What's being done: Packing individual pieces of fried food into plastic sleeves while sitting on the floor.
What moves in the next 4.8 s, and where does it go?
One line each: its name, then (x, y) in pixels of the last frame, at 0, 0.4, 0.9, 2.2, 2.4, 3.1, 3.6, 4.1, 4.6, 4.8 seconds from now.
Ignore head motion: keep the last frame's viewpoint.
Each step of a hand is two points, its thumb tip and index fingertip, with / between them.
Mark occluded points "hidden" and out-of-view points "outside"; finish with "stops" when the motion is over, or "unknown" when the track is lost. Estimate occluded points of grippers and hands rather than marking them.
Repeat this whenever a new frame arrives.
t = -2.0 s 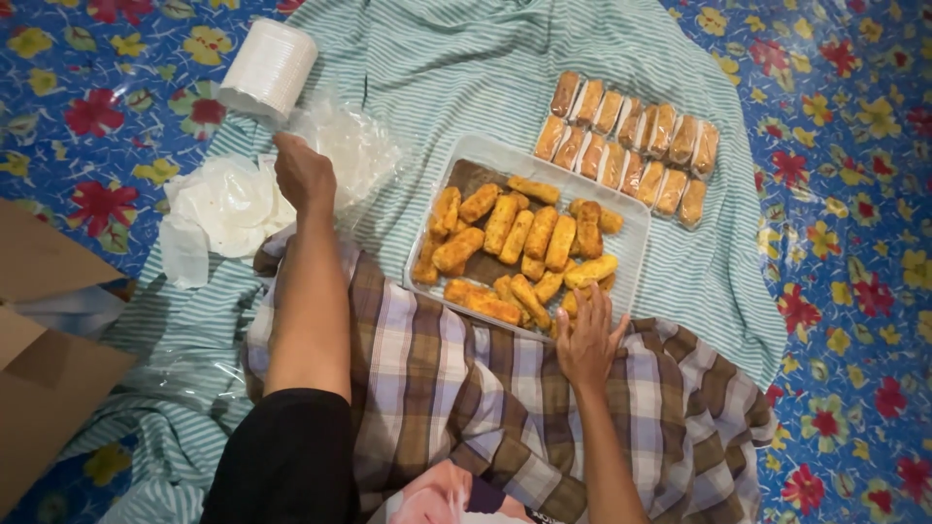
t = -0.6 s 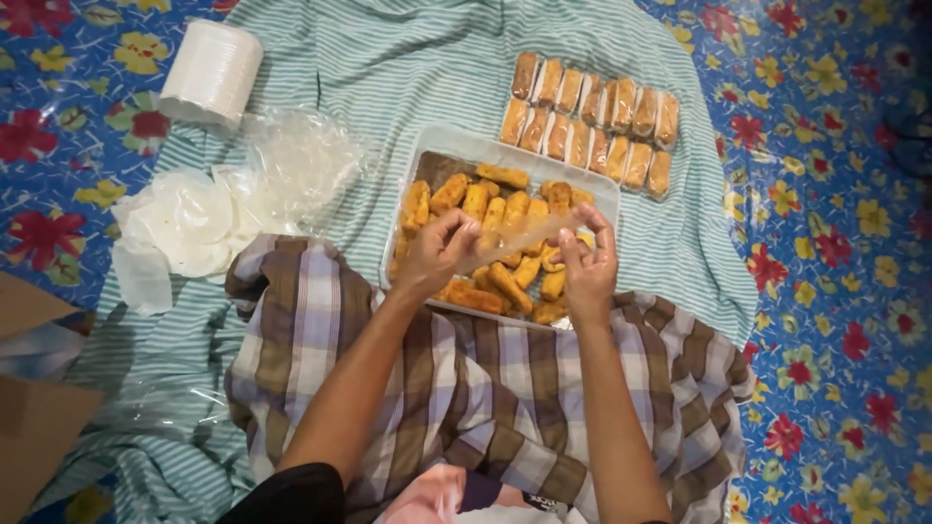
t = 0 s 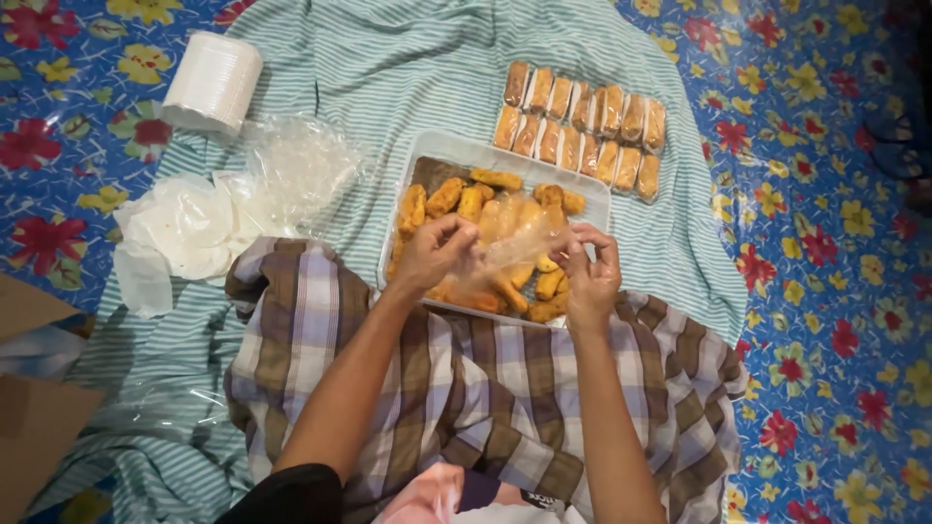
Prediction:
clear plastic sleeve: (524, 246) (540, 257) (540, 259) (510, 313) (509, 311) (554, 288) (553, 287) (550, 284) (547, 278) (545, 278)
clear plastic sleeve: (502, 221) (430, 202) (309, 189) hidden hidden hidden hidden hidden hidden hidden
left hand: (475, 229)/(480, 238) (410, 198)/(413, 194) (350, 205)/(353, 213) (490, 280)/(489, 262) (491, 276)/(487, 266) (483, 262)/(483, 254) (521, 303)/(523, 284) (520, 296)/(515, 283) (513, 291)/(508, 288) (513, 291)/(508, 289)
right hand: (576, 240)/(580, 237) (604, 262)/(607, 261) (582, 293)/(585, 297) (530, 309)/(526, 306) (530, 312)/(527, 311) (580, 294)/(579, 294) (580, 295)/(579, 293) (564, 297)/(564, 294) (555, 300)/(597, 288) (516, 313)/(558, 285)

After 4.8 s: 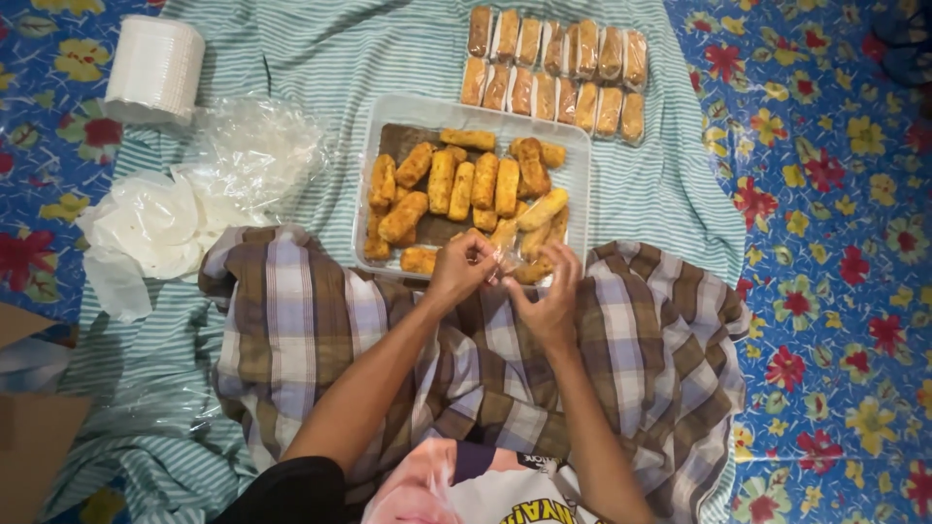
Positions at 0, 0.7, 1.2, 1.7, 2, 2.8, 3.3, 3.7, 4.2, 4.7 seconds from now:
clear plastic sleeve: (527, 242) (535, 239) (533, 239) (537, 236) (536, 236) (541, 267) (524, 253) (518, 259) stops
left hand: (498, 258)/(493, 256) (506, 267)/(501, 258) (507, 266)/(501, 257) (502, 262)/(510, 260) (499, 269)/(513, 261) (508, 274)/(523, 253) (506, 284)/(505, 262) (513, 313)/(499, 310) (400, 198)/(397, 195) (353, 203)/(349, 204)
right hand: (500, 280)/(541, 247) (501, 284)/(513, 273) (508, 278)/(517, 275) (520, 266)/(528, 268) (516, 263)/(529, 263) (598, 247)/(586, 250) (608, 248)/(594, 242) stops

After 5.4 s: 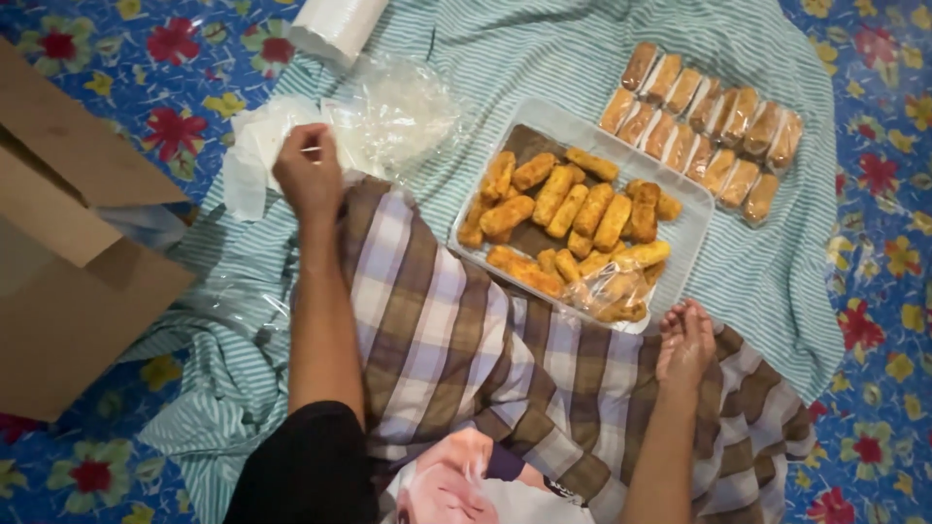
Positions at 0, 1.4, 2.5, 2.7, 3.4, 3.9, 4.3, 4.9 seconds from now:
white paper liner: (245, 183) (485, 139) (624, 249) (625, 258) (625, 280) (634, 287) (634, 291) (653, 307)
left hand: (328, 138)/(328, 131) (468, 157)/(460, 151) (618, 267)/(614, 262) (625, 287)/(621, 258) (603, 269)/(606, 262) (603, 284)/(608, 268) (598, 265)/(601, 254) (520, 189)/(519, 181)
right hand: (695, 306)/(692, 298) (689, 302)/(691, 294) (648, 259)/(649, 247) (654, 263)/(653, 253) (653, 266)/(660, 255) (669, 270)/(653, 255) (673, 273)/(653, 256) (703, 296)/(677, 278)

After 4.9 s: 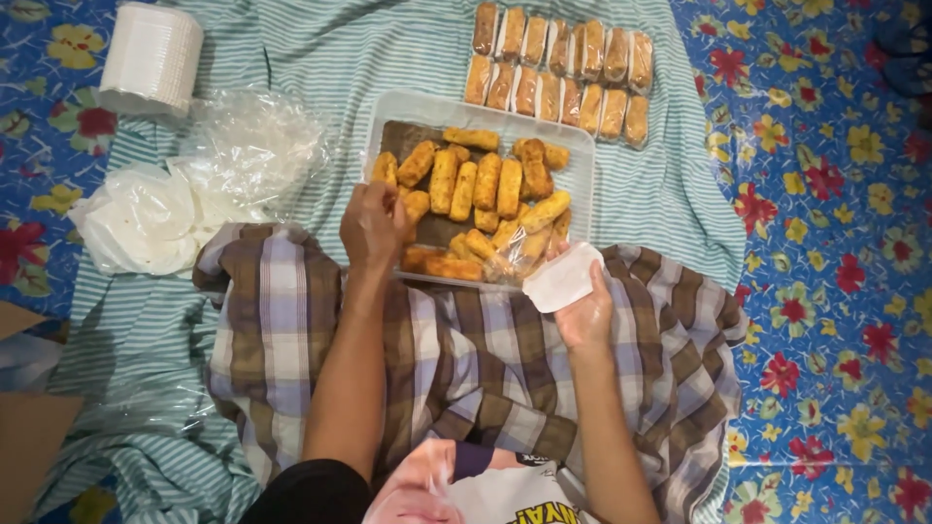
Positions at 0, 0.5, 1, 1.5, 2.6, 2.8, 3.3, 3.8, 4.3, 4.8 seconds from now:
white paper liner: (562, 277) (519, 261) (477, 226) (457, 205) (461, 200) (461, 201) (462, 200) (465, 205) (469, 212) (485, 218)
golden-brown fried roll: (533, 169) (533, 169) (533, 169) (533, 169) (532, 164) (533, 163) (531, 156) (465, 203) (464, 211) (469, 219)
left hand: (402, 203)/(397, 197) (490, 237)/(491, 234) (462, 223)/(459, 213) (443, 200)/(440, 196) (448, 202)/(445, 194) (448, 203)/(445, 195) (449, 204)/(445, 195) (455, 213)/(456, 195) (460, 217)/(462, 197) (463, 218)/(461, 203)
right hand: (600, 253)/(575, 242) (556, 230)/(532, 221) (536, 197)/(532, 186) (535, 196)/(550, 149) (528, 188)/(534, 143) (528, 185)/(535, 143) (525, 176)/(538, 131) (468, 225)/(478, 168) (454, 229)/(481, 175) (505, 213)/(521, 191)

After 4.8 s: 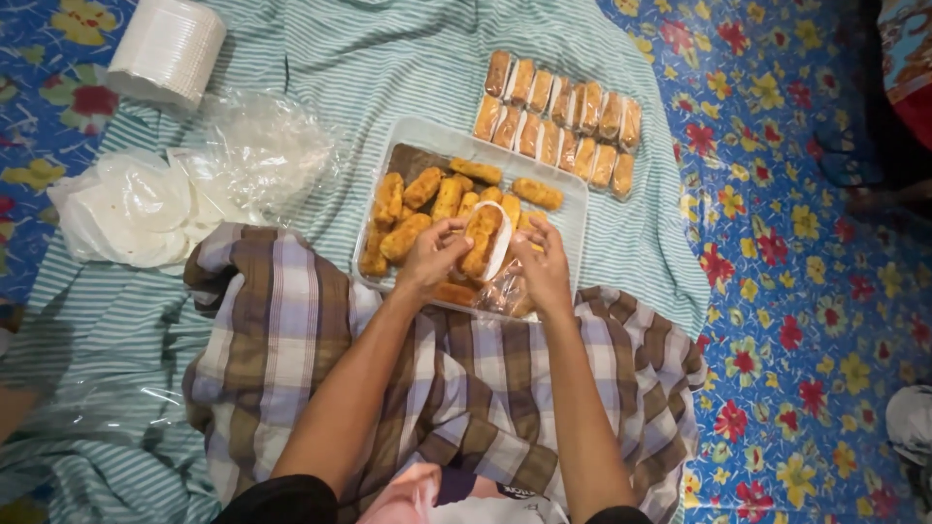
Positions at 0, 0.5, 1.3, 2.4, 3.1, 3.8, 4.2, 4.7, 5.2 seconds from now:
clear plastic sleeve: (504, 293) (504, 293) (504, 293) (504, 293) (504, 293) (511, 271) (507, 277) (481, 268) (462, 275)
white paper liner: (489, 242) (503, 270) (510, 266) (514, 269) (506, 253) (490, 232) (473, 217) (468, 216) (458, 212)
golden-brown fried roll: (481, 240) (498, 262) (506, 252) (511, 265) (501, 249) (482, 229) (468, 216) (465, 215) (457, 208)
left hand: (469, 239)/(467, 224) (482, 259)/(487, 243) (499, 268)/(498, 234) (503, 293)/(509, 251) (496, 272)/(500, 238) (482, 252)/(476, 220) (468, 240)/(459, 210) (466, 239)/(456, 208) (457, 231)/(445, 200)
right hand: (515, 238)/(529, 220) (511, 273)/(516, 244) (517, 271)/(526, 240) (518, 281)/(532, 252) (542, 256)/(549, 240) (490, 278)/(538, 242) (499, 292)/(539, 244) (522, 293)/(535, 260) (462, 302)/(471, 261)

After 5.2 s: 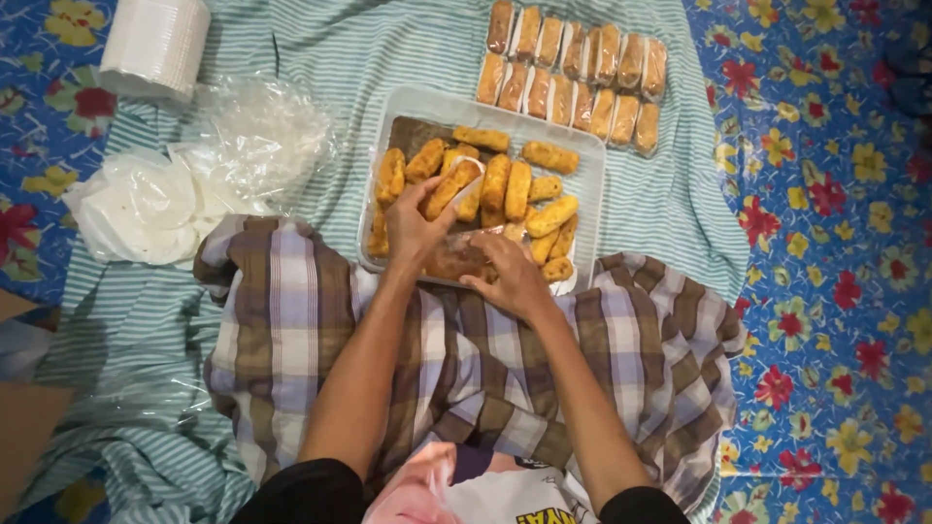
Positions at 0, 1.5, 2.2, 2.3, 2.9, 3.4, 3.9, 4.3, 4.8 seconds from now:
clear plastic sleeve: (463, 256) (580, 260) (556, 278) (556, 279) (560, 230) (588, 213) (581, 187) (583, 189) (497, 170)
white paper liner: (456, 191) (505, 222) (524, 255) (523, 256) (521, 250) (520, 235) (504, 229) stops
golden-brown fried roll: (451, 188) (498, 219) (516, 255) (515, 254) (517, 251) (514, 236) (498, 232) stops
left hand: (456, 211)/(442, 179) (498, 243)/(494, 206) (509, 275)/(517, 241) (507, 275)/(516, 242) (503, 273)/(514, 241) (507, 258)/(515, 221) (506, 247)/(500, 212) (500, 253)/(489, 220) (500, 248)/(494, 216)
right hand: (464, 284)/(471, 242) (604, 236)/(602, 233) (550, 246)/(551, 238) (549, 245)/(552, 238) (546, 241)/(550, 234) (547, 238)/(547, 229) (521, 232)/(526, 209) (567, 253)/(605, 237) (584, 207)/(588, 196)

